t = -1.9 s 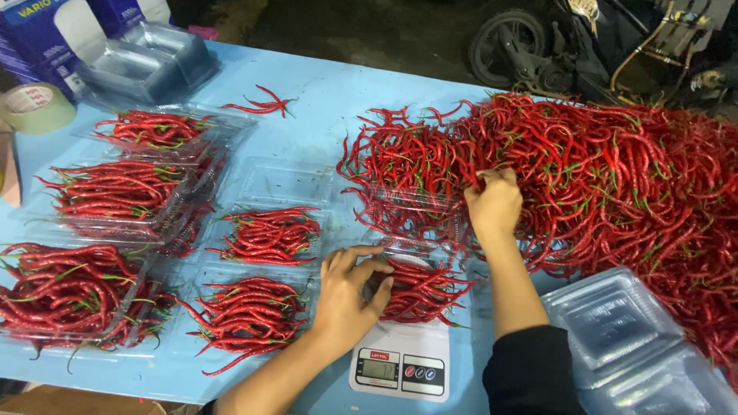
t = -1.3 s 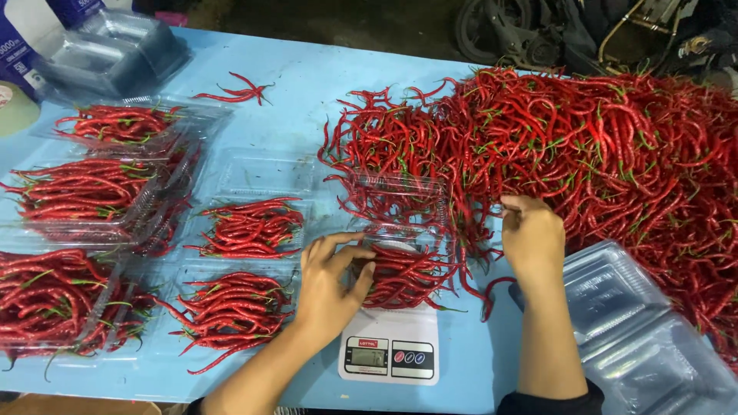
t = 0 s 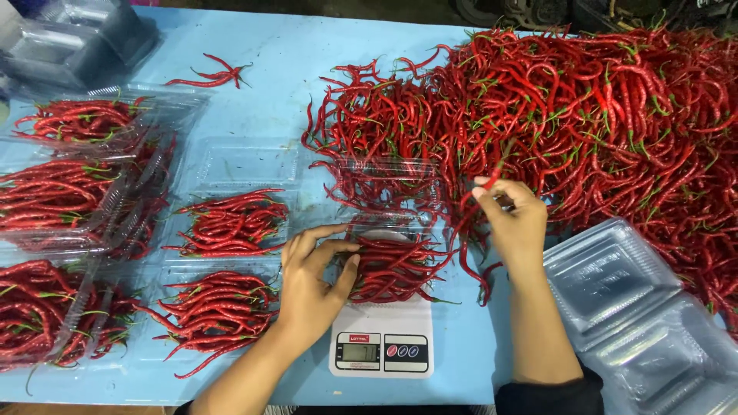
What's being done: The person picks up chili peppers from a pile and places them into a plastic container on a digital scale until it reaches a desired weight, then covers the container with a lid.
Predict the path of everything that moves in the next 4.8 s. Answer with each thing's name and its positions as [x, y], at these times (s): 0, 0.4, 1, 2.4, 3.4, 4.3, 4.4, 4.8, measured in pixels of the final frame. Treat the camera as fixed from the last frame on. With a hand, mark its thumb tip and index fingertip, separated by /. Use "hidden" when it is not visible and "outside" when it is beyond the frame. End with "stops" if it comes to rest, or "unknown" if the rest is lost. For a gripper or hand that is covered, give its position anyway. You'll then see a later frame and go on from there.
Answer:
long red chili pepper: [485, 187] [463, 203] [386, 249] hidden hidden hidden hidden hidden
curved red chili pepper: hidden hidden hidden [468, 188] [387, 239] hidden hidden hidden
left hand: [354, 259]/[356, 253] [347, 253]/[350, 235] [354, 269]/[356, 257] [343, 259]/[349, 244] [366, 273]/[364, 233] [368, 276]/[362, 234] [368, 276]/[361, 233] [357, 266]/[356, 235]
right hand: [472, 193]/[478, 192] [469, 207]/[478, 197] [422, 257]/[417, 247] [489, 209]/[485, 193] [415, 247]/[410, 244] [452, 236]/[464, 228] [457, 242]/[465, 228] [518, 197]/[521, 191]

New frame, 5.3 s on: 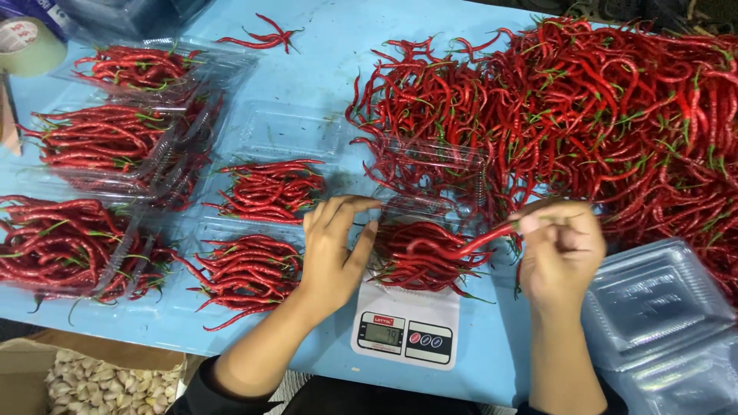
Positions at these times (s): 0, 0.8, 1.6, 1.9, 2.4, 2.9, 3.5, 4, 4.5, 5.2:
long wavy red chili pepper: [470, 246] [431, 290] [422, 288] stops
slender red chili pepper: hidden hidden hidden hidden hidden hidden [502, 204] [489, 217] [429, 227] hidden
left hand: [372, 225]/[380, 208] [404, 289]/[401, 286] [382, 240]/[389, 230] [384, 240]/[390, 232] [379, 238]/[385, 230] [379, 237]/[387, 228] [382, 237]/[389, 229] [368, 233]/[382, 223] [380, 244]/[378, 234] [384, 248]/[380, 236]
right hand: [524, 219]/[541, 216] [461, 297]/[464, 292] [505, 215]/[511, 207] [485, 216]/[494, 195] [518, 202]/[519, 186] [493, 222]/[495, 205] [519, 216]/[523, 205] [520, 218]/[528, 204] [470, 246]/[472, 236] [503, 219]/[509, 212]

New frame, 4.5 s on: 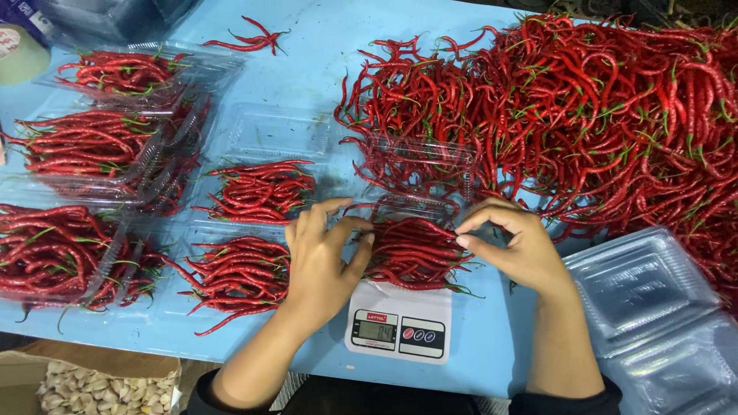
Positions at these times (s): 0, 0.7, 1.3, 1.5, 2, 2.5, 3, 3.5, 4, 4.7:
bent red chili pepper: hidden [487, 197] [500, 195] [498, 215] hidden hidden hidden hidden hidden hidden
long straight red chili pepper: hidden hidden hidden hidden hidden [498, 159] [416, 242] [415, 241] [415, 241] hidden
red chili pepper with green stem: hidden hidden hidden hidden hidden hidden hidden hidden [517, 209] [407, 270]
left hand: [369, 243]/[367, 233] [373, 247]/[368, 235] [375, 246]/[370, 236] [373, 244]/[368, 236] [374, 245]/[371, 238] [368, 240]/[365, 232] [344, 233]/[348, 217] [351, 233]/[353, 220] [350, 232]/[353, 222] [343, 231]/[351, 221]
right hand: [458, 242]/[459, 232] [491, 215]/[496, 208] [500, 205]/[510, 199] [493, 228]/[502, 218] [486, 195]/[497, 185] [504, 204]/[503, 193] [464, 249]/[458, 237] [506, 203]/[509, 197] [505, 205]/[508, 203] [435, 281]/[435, 274]

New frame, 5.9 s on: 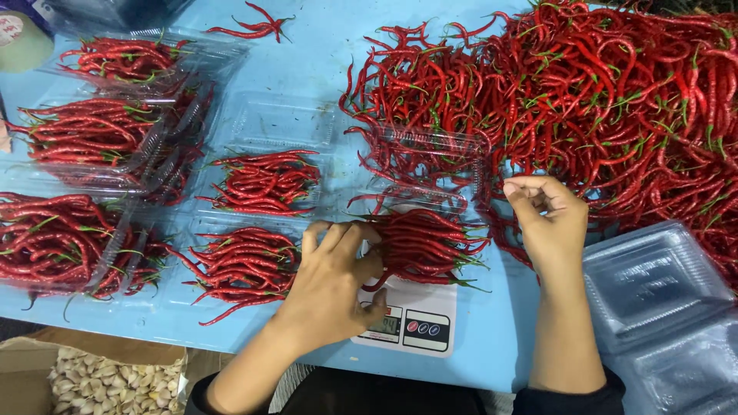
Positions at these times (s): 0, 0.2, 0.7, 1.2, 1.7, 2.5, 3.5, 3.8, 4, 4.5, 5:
thin red chili pepper: hidden hidden hidden hidden [506, 160] [421, 212] stops
left hand: [384, 295]/[378, 277] [386, 269]/[380, 263] [371, 244]/[365, 231] [362, 206]/[359, 188] [354, 203]/[353, 182] [354, 207]/[354, 182] [354, 211]/[354, 184] stops
right hand: [509, 187]/[509, 182] [514, 185]/[512, 181] [501, 185]/[511, 182] [489, 182]/[496, 182] [516, 192]/[514, 186] [495, 187]/[496, 177] [510, 184]/[511, 175] [497, 197]/[502, 190] [484, 199]/[493, 191] [494, 191]/[502, 187] [574, 168]/[587, 177]

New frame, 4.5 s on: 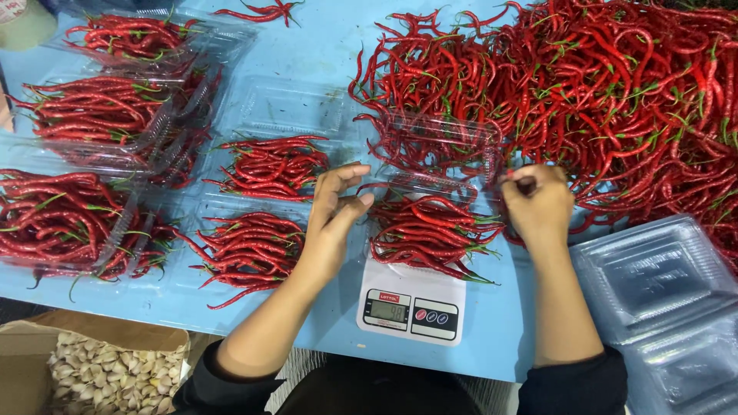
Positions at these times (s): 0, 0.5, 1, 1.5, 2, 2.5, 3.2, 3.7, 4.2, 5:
small curly red chili pepper: hidden [588, 157] [499, 200] [437, 215] [437, 215] [437, 215] [444, 221] hidden hidden hidden
left hand: [368, 199]/[367, 171] [367, 200]/[368, 171] [371, 204]/[369, 175] [369, 202]/[368, 174] [370, 203]/[369, 174] [376, 202]/[375, 170] [421, 243]/[424, 200] [427, 247]/[426, 209] [407, 227]/[407, 196] [360, 204]/[373, 196]
right hand: [506, 184]/[513, 180] [595, 159]/[608, 168] [536, 173]/[538, 166] [491, 192]/[493, 178] [508, 182]/[510, 171] [465, 215]/[463, 198] [461, 223]/[457, 214] [450, 221]/[448, 211] [486, 189]/[476, 180] [496, 205]/[489, 192]

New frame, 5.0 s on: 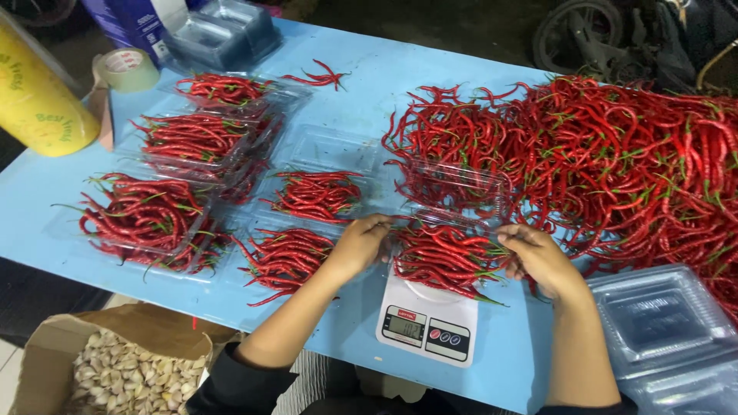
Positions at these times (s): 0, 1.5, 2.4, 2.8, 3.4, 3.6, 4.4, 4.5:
clear plastic clamshell container of chilies: [449, 237] [163, 154] [158, 165] [172, 164] stops
left hand: [386, 229]/[397, 224] [57, 152]/[66, 132] [53, 164]/[35, 143] [155, 152]/[123, 129] [394, 207]/[388, 176] [440, 229]/[439, 199] [537, 285]/[540, 274] [543, 279]/[543, 274]
right hand: [504, 241]/[499, 231] [229, 138]/[230, 128] [225, 161]/[244, 141] [260, 169]/[281, 143] [477, 203]/[479, 172] [537, 215]/[537, 191] [585, 225]/[592, 218] [586, 224]/[594, 218]

